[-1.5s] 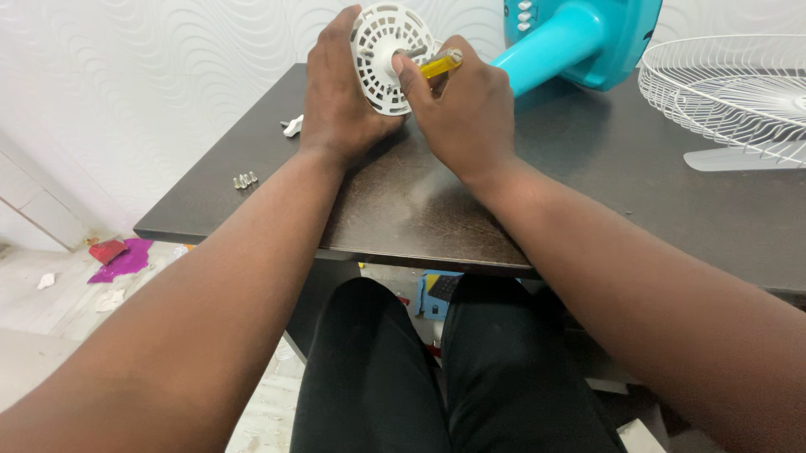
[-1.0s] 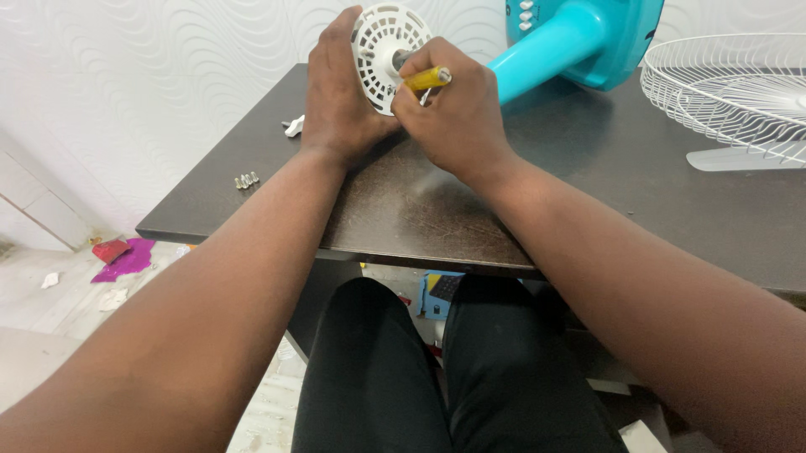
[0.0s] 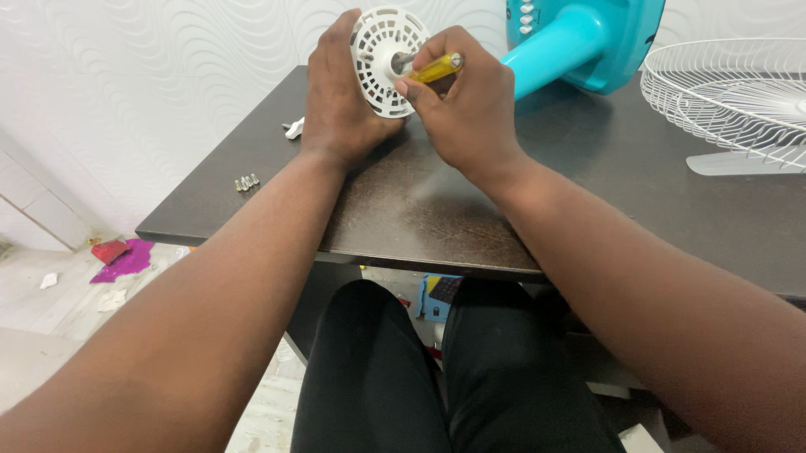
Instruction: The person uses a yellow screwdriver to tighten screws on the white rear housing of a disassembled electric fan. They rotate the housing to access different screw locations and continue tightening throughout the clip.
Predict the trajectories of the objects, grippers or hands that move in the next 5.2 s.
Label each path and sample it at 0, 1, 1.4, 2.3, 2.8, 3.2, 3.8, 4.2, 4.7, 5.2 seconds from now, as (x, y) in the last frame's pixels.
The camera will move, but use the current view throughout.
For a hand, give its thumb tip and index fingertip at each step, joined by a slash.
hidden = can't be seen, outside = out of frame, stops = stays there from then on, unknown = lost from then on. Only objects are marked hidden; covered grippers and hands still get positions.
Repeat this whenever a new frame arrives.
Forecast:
yellow screwdriver: (435, 70) (432, 72) (428, 63) (431, 72) (424, 90) (433, 84) (429, 87) (433, 83) (424, 78) (432, 82)
right hand: (396, 78)/(421, 64) (398, 61)/(426, 74) (401, 73)/(427, 71) (401, 76)/(426, 84) (403, 92)/(402, 86) (398, 77)/(432, 90) (408, 86)/(403, 79) (405, 75)/(425, 72) (400, 86)/(404, 76) (399, 71)/(424, 81)

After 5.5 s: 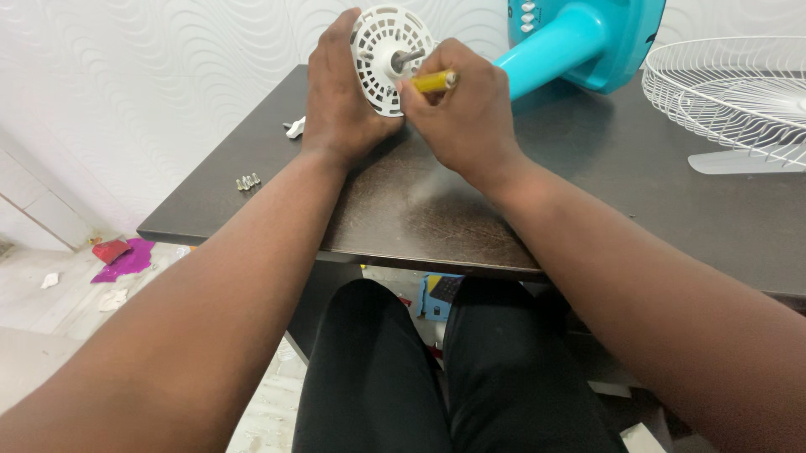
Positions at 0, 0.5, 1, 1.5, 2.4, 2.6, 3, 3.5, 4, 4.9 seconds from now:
yellow screwdriver: (429, 83) (434, 96) (425, 91) (419, 93) (423, 83) (421, 90) (421, 97) (436, 68) (433, 71) (451, 70)
right hand: (400, 84)/(423, 85) (389, 74)/(421, 92) (392, 85)/(431, 98) (398, 92)/(410, 85) (397, 86)/(421, 85) (399, 92)/(410, 81) (409, 103)/(397, 91) (405, 73)/(419, 69) (398, 76)/(415, 69) (419, 44)/(431, 83)

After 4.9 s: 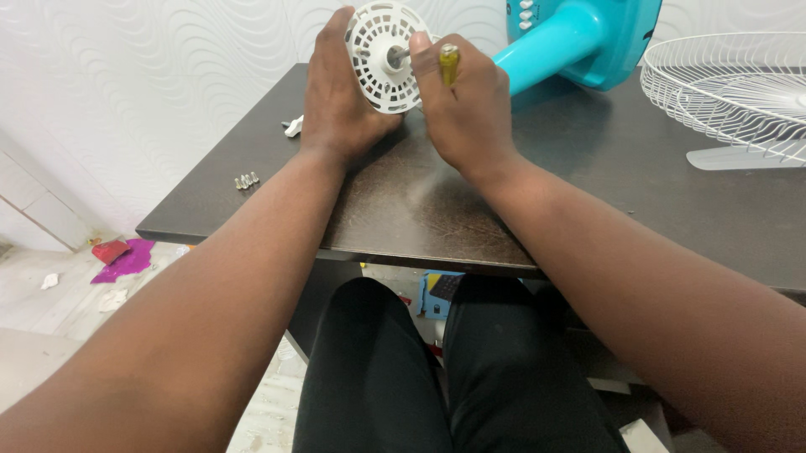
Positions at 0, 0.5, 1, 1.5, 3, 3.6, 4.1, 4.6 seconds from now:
yellow screwdriver: (448, 68) (433, 74) (432, 84) (421, 72) (423, 90) (421, 88) (434, 82) (422, 95)
right hand: (415, 42)/(428, 81) (402, 58)/(418, 68) (410, 74)/(421, 74) (398, 81)/(409, 63) (392, 87)/(407, 76) (399, 89)/(407, 78) (395, 72)/(428, 90) (395, 94)/(399, 79)

